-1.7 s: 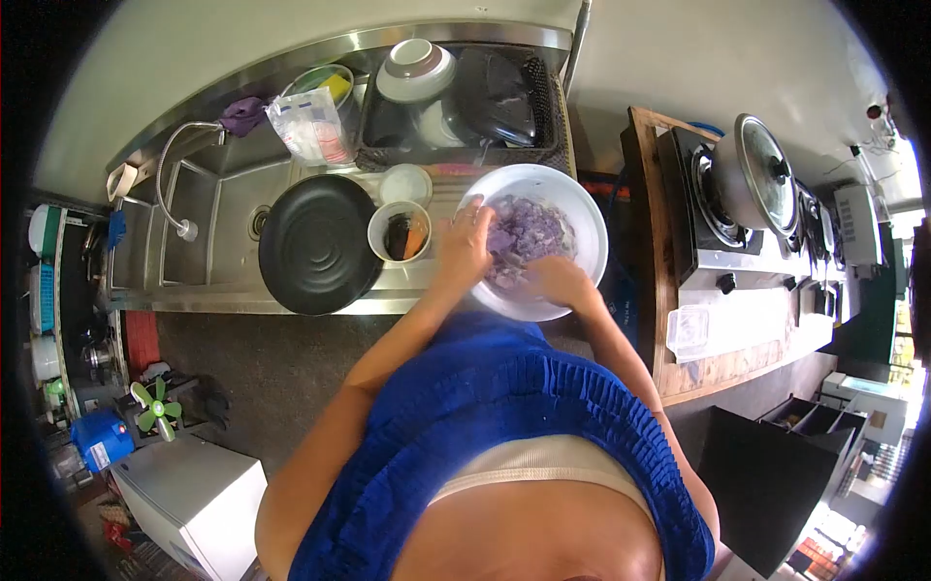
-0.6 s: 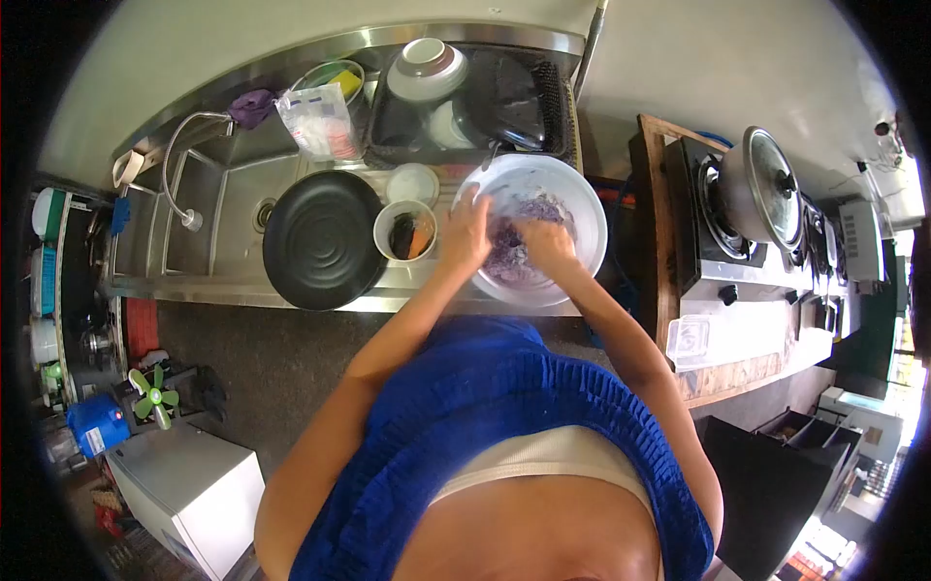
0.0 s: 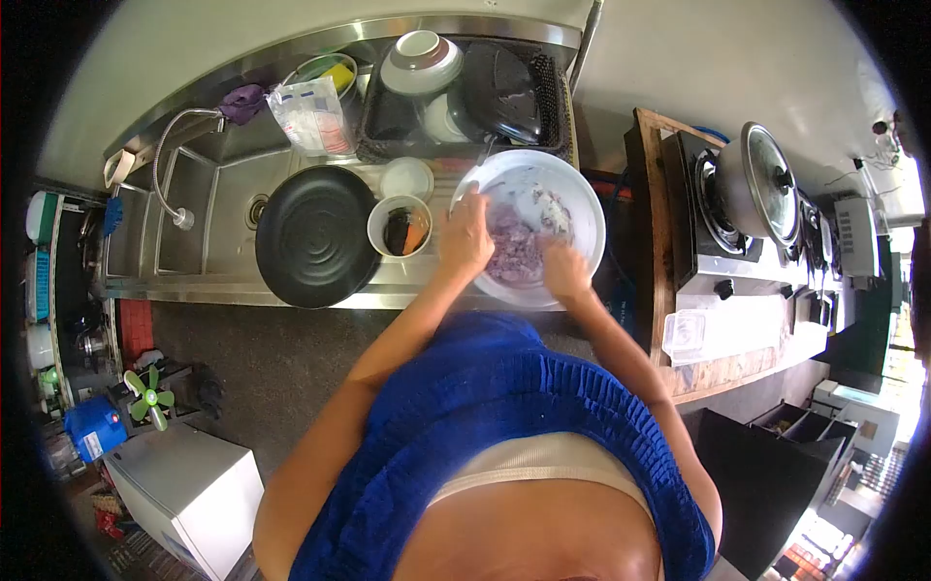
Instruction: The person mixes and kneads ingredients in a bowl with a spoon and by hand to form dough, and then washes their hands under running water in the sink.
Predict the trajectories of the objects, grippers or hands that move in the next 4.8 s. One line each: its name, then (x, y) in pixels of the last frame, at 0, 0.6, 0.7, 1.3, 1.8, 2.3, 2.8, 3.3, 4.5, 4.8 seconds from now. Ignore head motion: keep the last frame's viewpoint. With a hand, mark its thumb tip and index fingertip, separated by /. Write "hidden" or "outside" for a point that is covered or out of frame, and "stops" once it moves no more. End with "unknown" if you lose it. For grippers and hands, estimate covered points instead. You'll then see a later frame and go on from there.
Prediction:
large white mixing bowl: (528, 228) (527, 230) (528, 230) (529, 239) (525, 241) (529, 242) (528, 242) (526, 240) (521, 258) (520, 258)
metal spoon: (534, 238) (512, 255) (511, 254) (527, 248) (527, 243) (568, 229) (516, 257) (523, 223) (490, 257) (520, 237)
purple dough: (516, 245) (510, 243) (509, 244) (510, 256) (505, 256) (521, 252) (504, 244) (509, 245) (499, 256) (506, 255)
left hand: (479, 223)/(485, 196) (479, 220)/(486, 199) (480, 217)/(487, 196) (482, 209)/(498, 190) (506, 190)/(508, 174) (493, 221)/(494, 197) (491, 206)/(493, 190) (500, 191)/(509, 179) (511, 182)/(512, 172) (512, 173)/(509, 167)
right hand: (553, 255)/(548, 249) (539, 268)/(520, 252) (536, 262)/(517, 249) (556, 254)/(546, 243) (561, 265)/(539, 242) (587, 244)/(586, 242) (532, 257)/(520, 249) (556, 237)/(535, 219) (516, 270)/(495, 256) (539, 240)/(520, 233)

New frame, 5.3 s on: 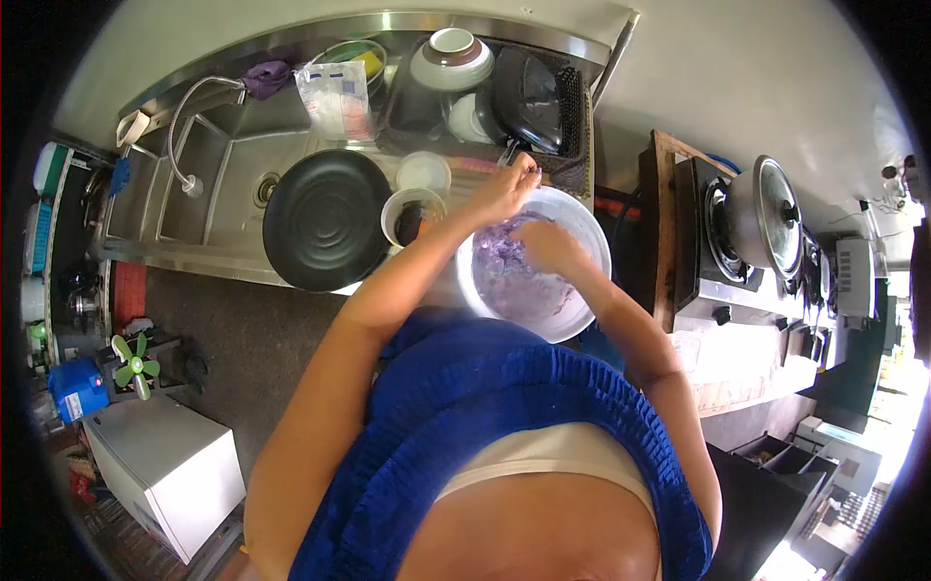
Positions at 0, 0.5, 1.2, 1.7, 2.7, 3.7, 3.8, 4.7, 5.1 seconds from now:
metal spoon: (509, 240) (503, 245) (498, 267) (506, 246) (539, 268) (567, 255) (563, 280) (560, 254) (540, 251)
purple dough: (511, 263) (515, 269) (506, 270) (512, 271) (518, 265) (523, 275) (523, 275) (526, 250) (522, 249)
left hand: (538, 172)/(532, 170) (546, 170)/(539, 168) (547, 170)/(539, 172) (552, 165)/(542, 170) (551, 167)/(539, 169) (557, 169)/(542, 172) stops
right hand: (534, 244)/(515, 234) (519, 244)/(512, 245) (518, 267)/(514, 265) (524, 246)/(523, 244) (563, 259)/(542, 259) (591, 265)/(593, 266) (582, 286)/(587, 287) (580, 261)/(570, 256) (557, 272)/(548, 251)

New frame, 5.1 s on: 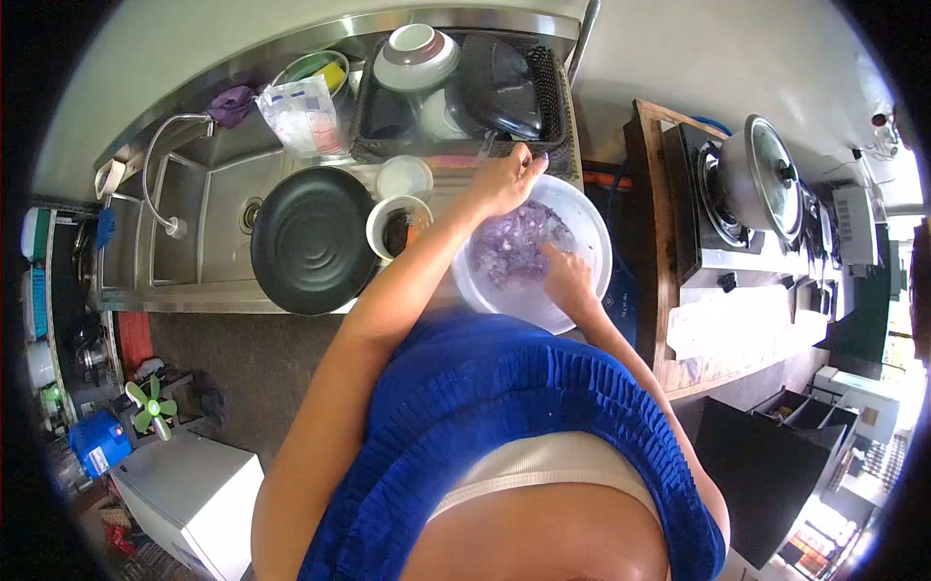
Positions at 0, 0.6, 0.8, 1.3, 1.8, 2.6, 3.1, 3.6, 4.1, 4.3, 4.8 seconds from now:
large white mixing bowl: (532, 254) (532, 252) (529, 252) (535, 236) stops
metal spoon: (534, 244) (526, 229) (529, 259) (571, 254) (565, 258) (566, 253) (562, 260) (573, 260) (583, 264) (672, 259) (693, 321)
purple dough: (515, 244) (513, 248) (514, 242) (552, 240) (537, 227) (548, 231) (545, 230) (549, 240) (548, 242) (542, 233) (539, 231)
left hand: (543, 157)/(525, 161) (542, 158)/(525, 158) (532, 157)/(518, 158) (542, 232)/(567, 209) (535, 260)/(568, 244) (516, 254)/(571, 227) (526, 232)/(569, 217) (524, 256)/(553, 215) (516, 233)/(547, 199) (521, 227)/(530, 206) (519, 239)/(527, 194)
right hand: (554, 264)/(542, 243) (553, 246)/(538, 230) (547, 274)/(536, 258) (587, 261)/(582, 253) (585, 268)/(576, 259) (569, 257)/(563, 257) (573, 268)/(565, 271) (577, 260)/(577, 266) (586, 272)/(586, 277) (658, 291)/(658, 280) (691, 334)/(694, 329)

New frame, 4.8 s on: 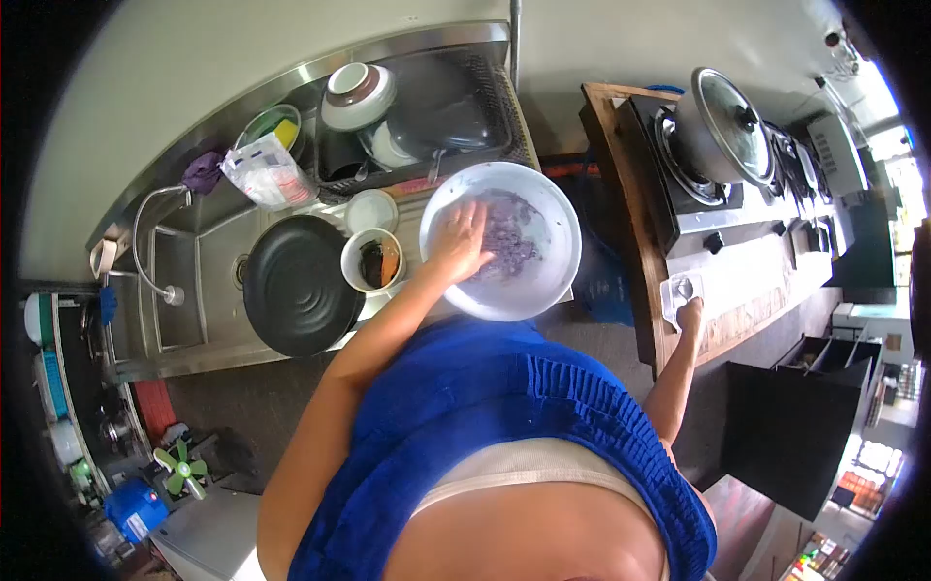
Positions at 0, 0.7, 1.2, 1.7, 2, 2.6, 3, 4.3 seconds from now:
purple dough: (503, 235) (505, 234) (481, 241) (481, 246) (477, 247) (490, 238) (482, 242) (467, 250)
left hand: (485, 247)/(483, 203) (481, 247)/(491, 227) (453, 204)/(463, 178) (444, 197)/(453, 176) (446, 197)/(455, 176) (469, 236)/(466, 224) (446, 231)/(456, 202) (427, 217)/(432, 188)
right hand: (686, 304)/(688, 298) (534, 251)/(534, 218) (485, 252)/(487, 223) (499, 234)/(501, 225) (451, 251)/(456, 219) (504, 262)/(512, 223) (494, 265)/(494, 226) (482, 273)/(465, 244)

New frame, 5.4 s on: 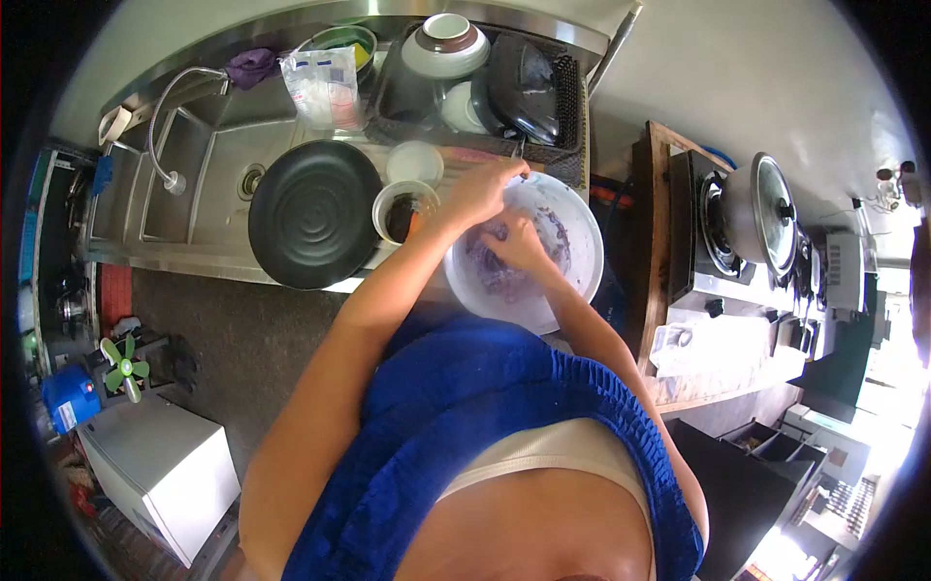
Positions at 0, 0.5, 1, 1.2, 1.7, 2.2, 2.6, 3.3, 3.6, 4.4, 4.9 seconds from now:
large white mixing bowl: (524, 253) (529, 252) (535, 241) (538, 241) (545, 249) (545, 255) (542, 250) (550, 253) (556, 253) (543, 249) (538, 250)
purple dough: (505, 254) (498, 260) (517, 252) (520, 253) (523, 257) (511, 252) (536, 250) (528, 259) (530, 262) (543, 227) (534, 250)
left hand: (500, 179)/(523, 169) (508, 181)/(525, 171) (513, 177)/(525, 161) (499, 212)/(500, 166) (487, 235)/(480, 177) (501, 212)/(515, 151) (501, 202)/(533, 142) (519, 198)/(565, 158) (531, 200)/(569, 161) (505, 191)/(540, 147) (499, 196)/(527, 153)
right hand: (490, 228)/(492, 212) (499, 285)/(501, 253) (558, 230)/(557, 223) (563, 258)/(562, 242) (566, 257)/(562, 240) (489, 275)/(490, 231) (552, 244)/(557, 213) (535, 271)/(554, 227) (514, 284)/(546, 261) (531, 245)/(552, 205) (510, 281)/(516, 251)

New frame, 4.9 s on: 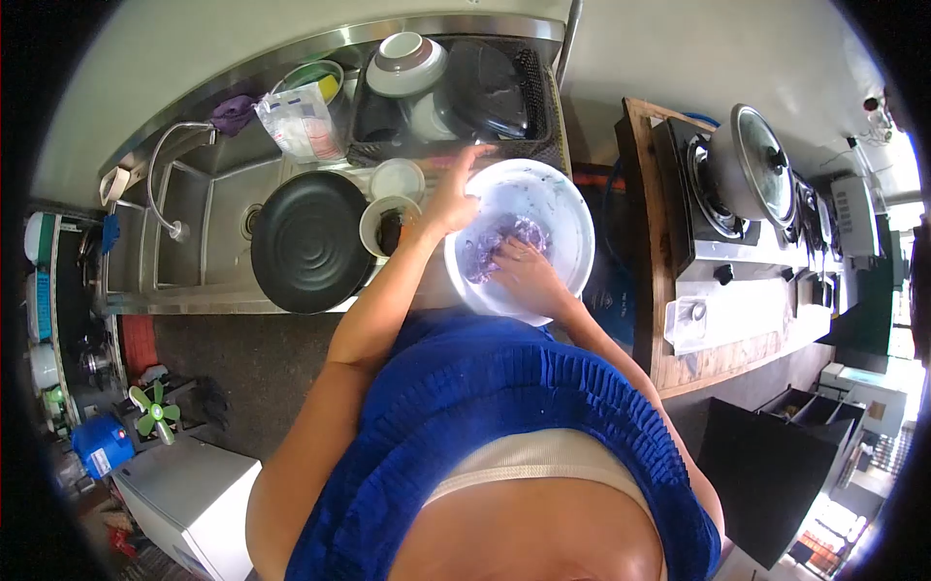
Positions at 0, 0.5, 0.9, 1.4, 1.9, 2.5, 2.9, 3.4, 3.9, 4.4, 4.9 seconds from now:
purple dough: (519, 243) (506, 242) (485, 245) (484, 229) (484, 242) (539, 252) (534, 245) (527, 268) (539, 241) (533, 240) (533, 232)
left hand: (472, 195)/(491, 148) (462, 193)/(483, 146) (470, 193)/(486, 147) (458, 198)/(477, 152) (474, 197)/(499, 148) (469, 194)/(498, 146) (497, 187)/(524, 143) (489, 194)/(526, 151) (489, 186)/(523, 143) (487, 186)/(515, 146) (483, 187)/(511, 148)
right hand: (499, 276)/(502, 247) (508, 231)/(524, 207) (490, 251)/(489, 217) (487, 251)/(481, 224) (474, 236)/(478, 202) (547, 254)/(529, 237) (522, 259)/(540, 212) (510, 287)/(526, 252) (528, 235)/(538, 199) (516, 257)/(544, 208) (488, 250)/(504, 216)

